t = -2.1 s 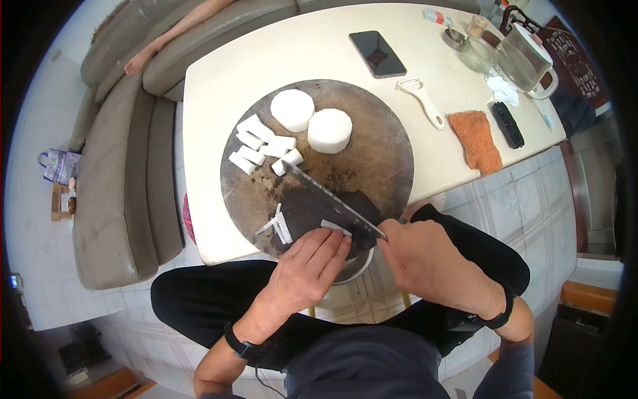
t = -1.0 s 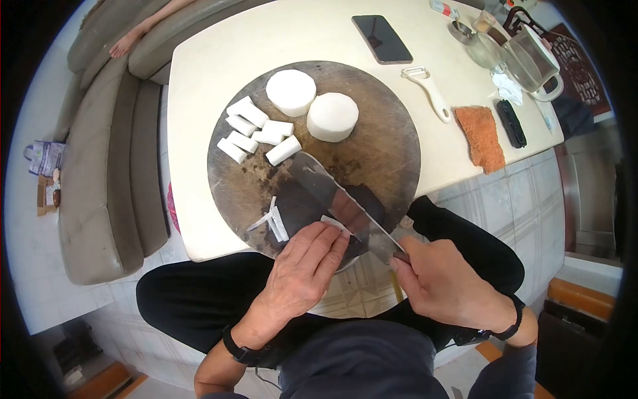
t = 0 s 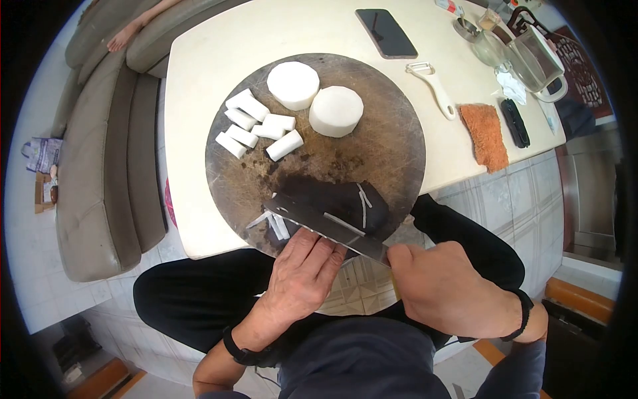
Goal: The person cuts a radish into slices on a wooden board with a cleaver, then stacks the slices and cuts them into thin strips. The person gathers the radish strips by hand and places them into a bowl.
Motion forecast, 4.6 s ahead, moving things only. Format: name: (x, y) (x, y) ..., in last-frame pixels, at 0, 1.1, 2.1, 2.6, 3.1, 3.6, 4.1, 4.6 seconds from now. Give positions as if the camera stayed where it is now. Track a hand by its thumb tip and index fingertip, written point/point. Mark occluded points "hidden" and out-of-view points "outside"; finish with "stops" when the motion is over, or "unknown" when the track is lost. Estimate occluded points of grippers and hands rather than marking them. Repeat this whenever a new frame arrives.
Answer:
steel cleaver: (334, 227) (322, 205) (353, 188) (346, 198) (336, 230) (340, 230) (341, 234) (342, 212)
left hand: (331, 266)/(340, 241) (327, 260)/(341, 237) (254, 231)/(264, 208) (327, 258)/(343, 231) (323, 273)/(333, 246) (324, 269)/(338, 236) (325, 269)/(335, 240) (311, 265)/(322, 237)
right hand: (403, 285)/(403, 267) (378, 254)/(389, 251) (392, 248)/(404, 250) (389, 251)/(400, 250) (403, 273)/(410, 267) (410, 279)/(417, 271) (410, 281)/(415, 271) (400, 269)/(411, 265)

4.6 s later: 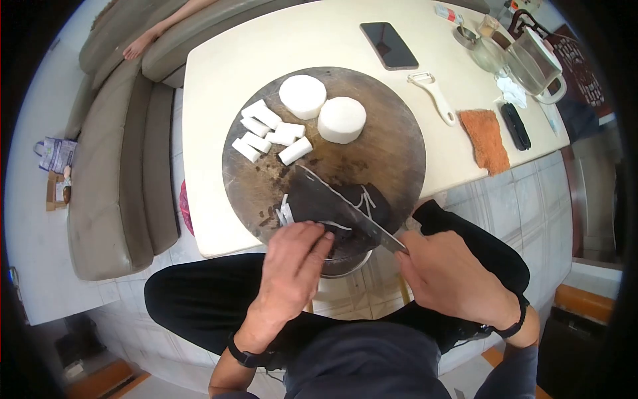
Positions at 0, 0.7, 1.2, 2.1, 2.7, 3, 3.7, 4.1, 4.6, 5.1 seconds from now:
steel cleaver: (347, 209) (361, 201) (353, 208) (340, 250) (338, 238) (349, 250) (352, 230) (349, 251) (358, 239) (357, 261)
thin radish slice: (287, 213) (288, 228) (325, 231) (320, 223) (323, 223) (322, 230) (324, 236) hidden hidden hidden
thin radish slice: hidden hidden hidden hidden hidden hidden hidden (289, 229) (322, 231) (330, 236)
left hand: (318, 261)/(328, 234) (298, 232)/(291, 208) (333, 243)/(326, 222) (323, 252)/(323, 241) (323, 252)/(323, 241) (325, 251)/(325, 239) (323, 250)/(323, 240) (291, 243)/(286, 229) (324, 247)/(320, 238) (319, 255)/(317, 244)
right hand: (401, 263)/(411, 259) (403, 254)/(414, 256) (398, 260)/(404, 257) (393, 311)/(395, 296) (391, 303)/(391, 286) (399, 312)/(405, 298) (399, 294)/(408, 284) (397, 304)/(408, 297) (401, 290)/(410, 282) (411, 316)/(414, 302)

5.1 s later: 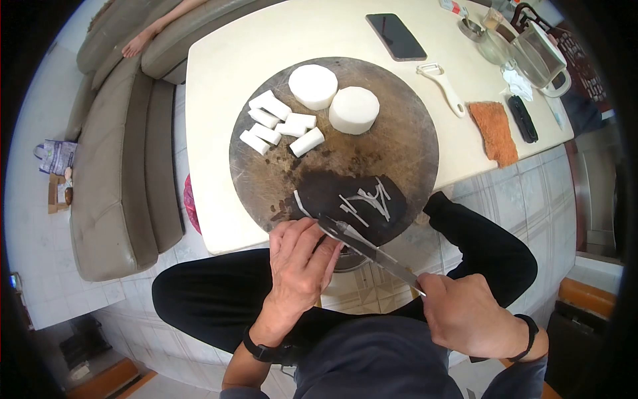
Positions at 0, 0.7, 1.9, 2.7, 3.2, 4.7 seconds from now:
steel cleaver: (373, 254) (371, 250) (371, 237) (357, 245) (327, 225) (439, 213)
narrow radish sliver: (300, 202) (300, 202) (308, 215) (314, 222) (317, 226) hidden
left hand: (333, 249)/(332, 238) (336, 249)/(335, 239) (298, 219)/(297, 203) (310, 238)/(312, 228) (311, 237)/(312, 229) (290, 240)/(311, 218)
right hand: (428, 310)/(431, 295) (427, 307)/(434, 296) (412, 294)/(423, 289) (395, 301)/(409, 299) (374, 286)/(381, 275) (451, 258)/(444, 265)

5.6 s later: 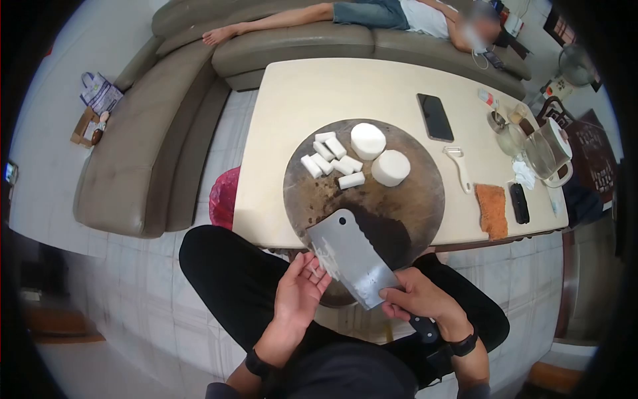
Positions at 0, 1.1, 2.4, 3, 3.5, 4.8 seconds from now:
steel cleaver: (357, 263) (392, 270) (459, 211) (462, 214) (452, 212) (442, 204)
bunch of thin radish strips: (325, 261) (337, 285) hidden hidden hidden hidden
left hand: (300, 254)/(313, 253) (337, 276)/(338, 270) (346, 274)/(345, 280) (340, 276)/(337, 279) (339, 279)/(336, 279) (383, 300)/(395, 293)
right hand: (383, 294)/(386, 306) (417, 315)/(421, 316) (469, 273)/(471, 276) (468, 274)/(465, 271) (461, 272)/(456, 268) (445, 253)/(447, 259)

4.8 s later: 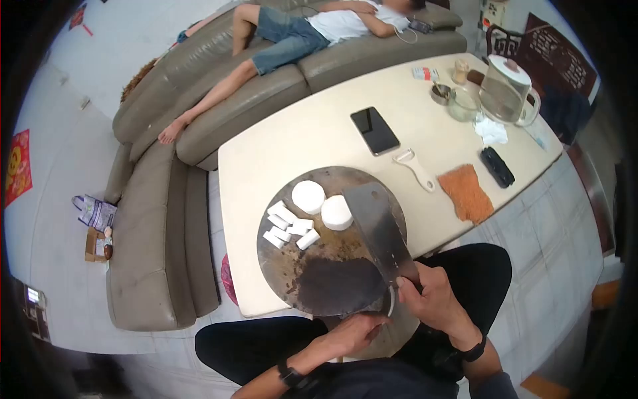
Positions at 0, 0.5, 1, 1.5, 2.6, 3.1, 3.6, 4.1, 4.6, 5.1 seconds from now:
steel cleaver: (383, 235) (376, 238) (369, 250) (352, 264) (332, 298) (324, 296) (309, 279) (320, 294) (319, 296) (306, 283)
white radish block: (308, 239) (308, 240) (330, 285) (330, 283) (327, 291) (328, 298) (329, 291) (329, 295) stops
left hand: (379, 327)/(389, 318) (306, 250)/(301, 236) (319, 287)/(329, 274) (326, 293)/(329, 273) (322, 311)/(324, 302) (323, 319)/(323, 309) (323, 307)/(326, 298) (327, 312)/(323, 303) (325, 327)/(322, 315) (324, 321)/(324, 310)
right hand: (400, 281)/(407, 284) (391, 281)/(392, 282) (388, 291)/(392, 290) (381, 300)/(391, 300) (382, 323)/(379, 306) (366, 319)/(371, 302) (352, 305)/(354, 296) (371, 315)/(376, 305) (368, 316)/(371, 303) (348, 309)/(349, 295)

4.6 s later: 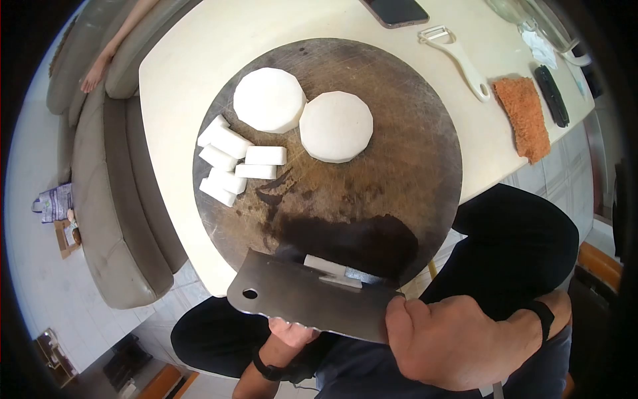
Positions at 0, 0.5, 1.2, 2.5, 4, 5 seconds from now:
steel cleaver: (317, 299) (289, 283) (321, 305) (336, 257) (325, 290) (315, 293)
left hand: (326, 307)/(320, 296) (323, 305)/(323, 294) (318, 296)/(317, 285) (331, 285)/(329, 284) (326, 288)/(322, 286) (325, 288)/(321, 288)
right hand: (404, 334)/(409, 312) (370, 322)/(370, 299) (401, 336)/(409, 319) (415, 312)/(421, 298) (413, 332)/(422, 319) (409, 331)/(416, 325)

